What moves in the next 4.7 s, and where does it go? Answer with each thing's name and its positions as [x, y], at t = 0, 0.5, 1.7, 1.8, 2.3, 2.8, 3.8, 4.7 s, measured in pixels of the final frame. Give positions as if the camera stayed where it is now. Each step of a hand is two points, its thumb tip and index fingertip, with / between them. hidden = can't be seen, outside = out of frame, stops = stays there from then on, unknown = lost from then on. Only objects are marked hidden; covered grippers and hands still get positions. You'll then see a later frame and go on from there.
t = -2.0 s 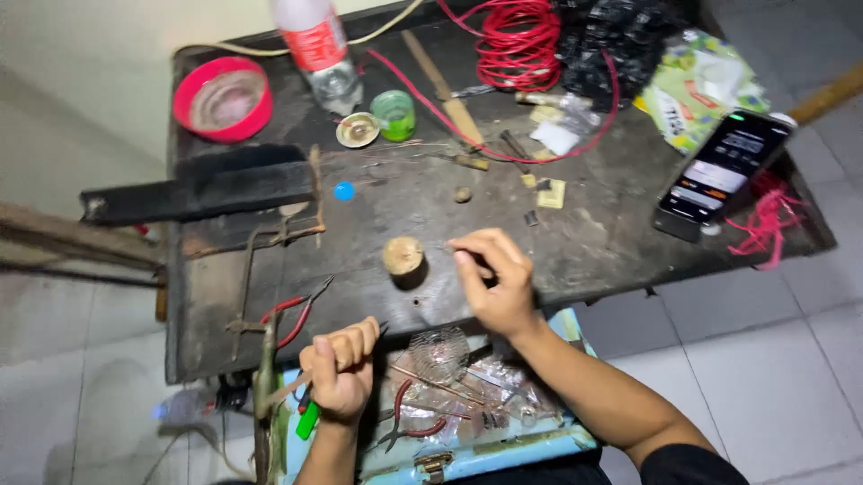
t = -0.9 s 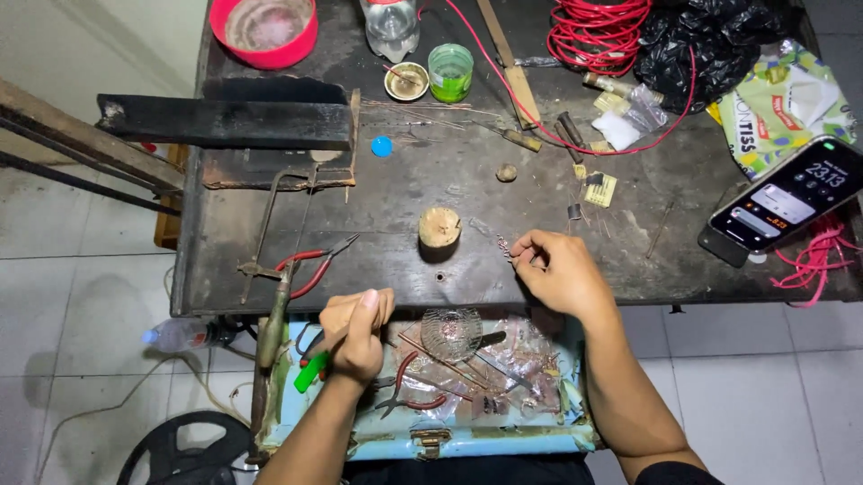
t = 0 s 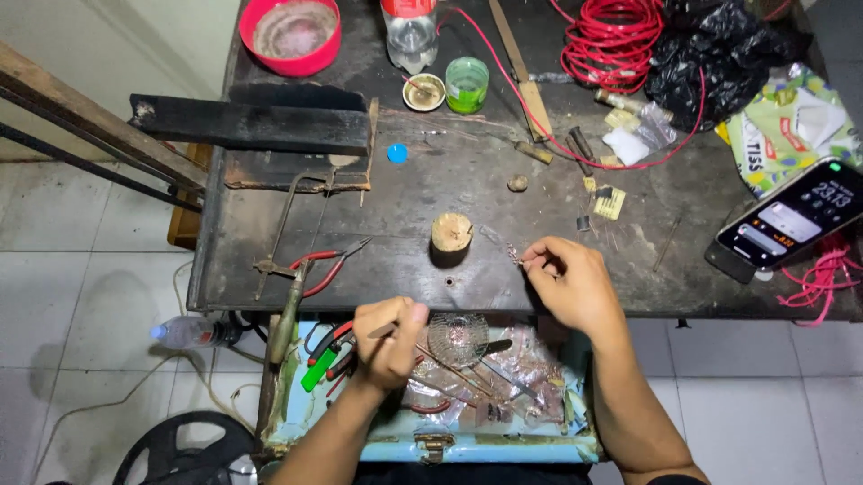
slim flat metal file: [384, 330] [410, 312] [391, 301] [390, 304] [389, 307] [401, 304] [432, 289] [442, 270]
tiny copper link: [522, 261] [461, 299] [454, 301] [453, 301] [452, 304] [471, 273] [452, 249] [454, 249]
left hand: [424, 307]/[406, 347] [461, 303]/[460, 291] [450, 299]/[453, 296] [448, 301]/[451, 297] [443, 305]/[449, 306] [434, 318]/[417, 273] [420, 324]/[426, 299] [428, 309]/[435, 285]
right hand: [534, 270]/[528, 263] [469, 298]/[461, 300] [462, 301]/[463, 298] [463, 299]/[464, 296] [462, 302]/[460, 303] [482, 274]/[474, 273] [462, 253]/[458, 249] [463, 247]/[455, 249]

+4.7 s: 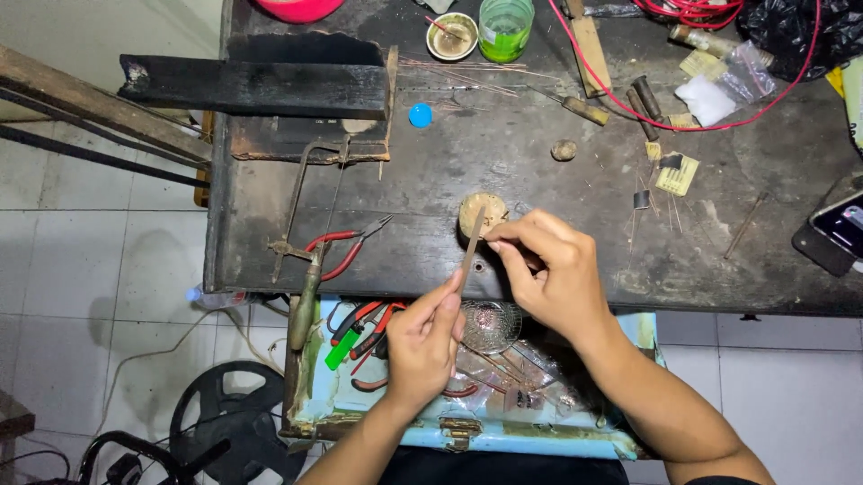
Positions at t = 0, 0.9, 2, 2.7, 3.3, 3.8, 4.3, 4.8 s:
slim flat metal file: [469, 256] [476, 228] [469, 252] [463, 251] [476, 252] [470, 233] [477, 227] [465, 233]
left hand: [453, 300]/[461, 273] [463, 262]/[471, 236] [457, 292]/[466, 268] [451, 285]/[460, 260] [464, 298]/[473, 275] [464, 273]/[472, 249] [467, 271]/[475, 245] [448, 275]/[457, 249]

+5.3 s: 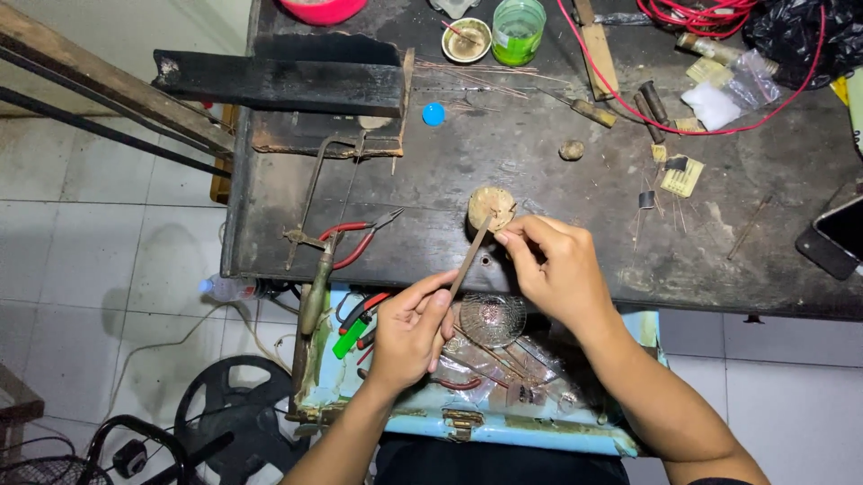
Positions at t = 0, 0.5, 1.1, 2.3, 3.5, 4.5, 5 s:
slim flat metal file: [467, 263] [469, 260] [470, 216] [496, 239] [468, 244] [473, 252] [500, 281]
tiny copper link: [494, 232] [497, 228] [491, 261] [496, 284] [494, 234] [581, 200] hidden
left hand: [445, 295]/[459, 272] [448, 294]/[459, 271] [472, 267]/[473, 247] [488, 284]/[500, 266] [458, 277]/[461, 246] [476, 295]/[481, 292] [487, 316]/[499, 314]
right hand: [504, 230]/[505, 245] [505, 229]/[506, 245] [501, 258]/[492, 280] [506, 292]/[500, 288] [505, 237]/[498, 238] [591, 206]/[584, 200] [584, 240]/[578, 232]

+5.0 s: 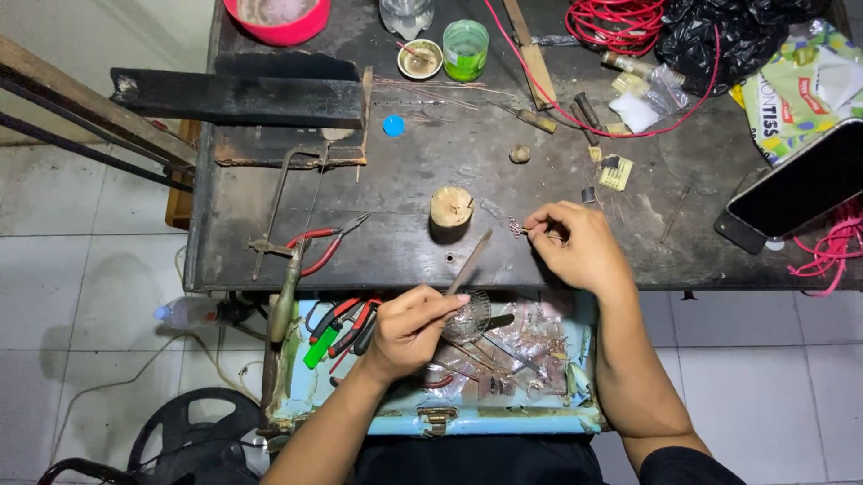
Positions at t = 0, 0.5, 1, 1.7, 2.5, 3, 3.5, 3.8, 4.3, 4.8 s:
slim flat metal file: [464, 272] [456, 264] [453, 262] [434, 251] [439, 252] [424, 229] [426, 227] [435, 233] [425, 242] [436, 263]
tiny copper link: hidden hidden hidden hidden [519, 239] [453, 270] [445, 275] [448, 278] [458, 248] [455, 229]
left hand: [454, 306]/[465, 302] [451, 301]/[461, 291] [450, 300]/[460, 290] [446, 290]/[454, 285] [449, 293]/[457, 288] [446, 271]/[449, 261] [438, 277]/[438, 271] [440, 280]/[442, 273] [419, 275]/[416, 239] [420, 298]/[432, 272]
right hand: [538, 234]/[532, 227] [536, 242]/[531, 234] [533, 242]/[526, 235] [542, 241]/[535, 236] [537, 243]/[529, 237] [466, 272]/[457, 267] [454, 275]/[443, 272] [457, 280]/[456, 273] [466, 247]/[459, 245] [464, 230]/[458, 227]

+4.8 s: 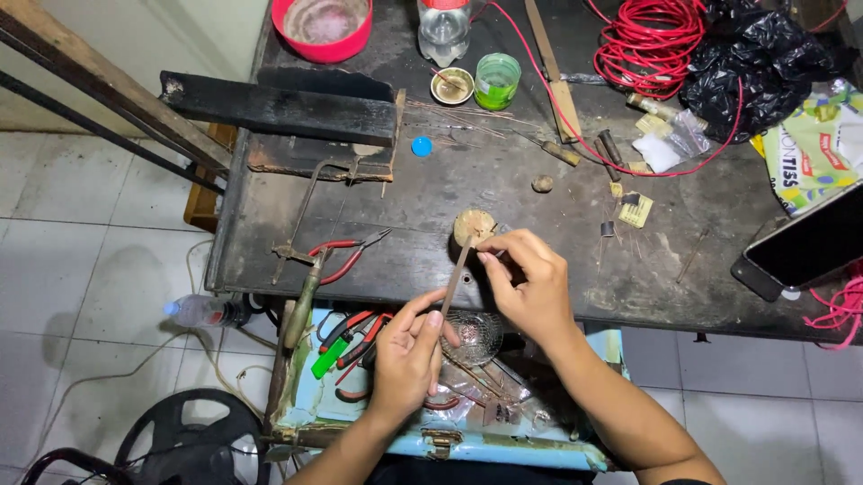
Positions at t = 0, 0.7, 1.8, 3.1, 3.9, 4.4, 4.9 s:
slim flat metal file: [454, 283] [459, 268] [462, 252] [458, 258] [453, 281] [463, 273] [465, 248]
left hand: [436, 316]/[450, 291] [445, 305]/[452, 278] [450, 279]/[461, 255] [444, 297]/[453, 269] [443, 311]/[449, 281] [452, 317]/[461, 296] [456, 279]/[465, 258]

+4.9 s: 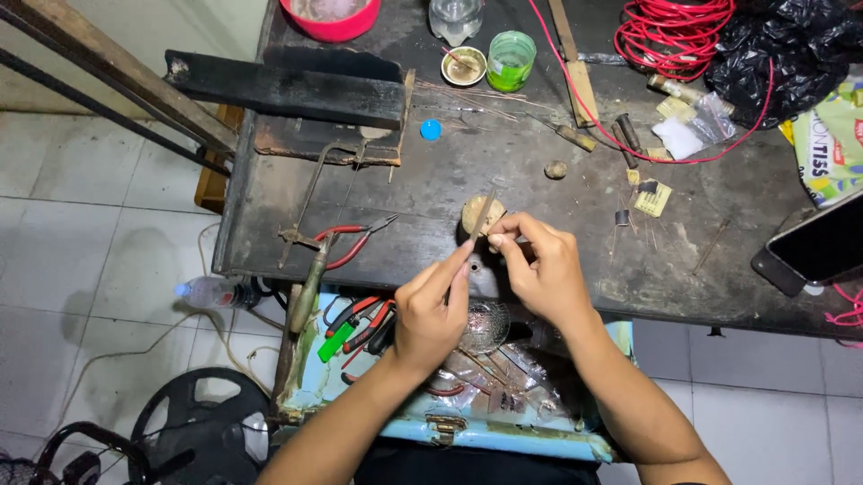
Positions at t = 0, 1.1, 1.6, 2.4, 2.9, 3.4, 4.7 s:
slim flat metal file: [473, 237] [519, 299] [505, 270] [469, 240] [459, 236] [460, 232] [458, 274]
tiny copper link: [488, 236] [569, 237] hidden hidden hidden hidden hidden
tiny copper link: hidden hidden hidden [482, 277] [474, 274] [474, 276] [484, 238]
left hand: [464, 269]/[474, 247] [476, 323]/[497, 327] [477, 303]/[494, 301] [472, 280]/[480, 276] [465, 277]/[472, 277] [464, 275]/[473, 275] [439, 309]/[450, 282]
right hand: [493, 236]/[491, 238] [582, 240]/[578, 233] [571, 242]/[567, 234] [490, 281]/[483, 278] [484, 278]/[475, 273] [484, 280]/[482, 274] [494, 239]/[489, 238]

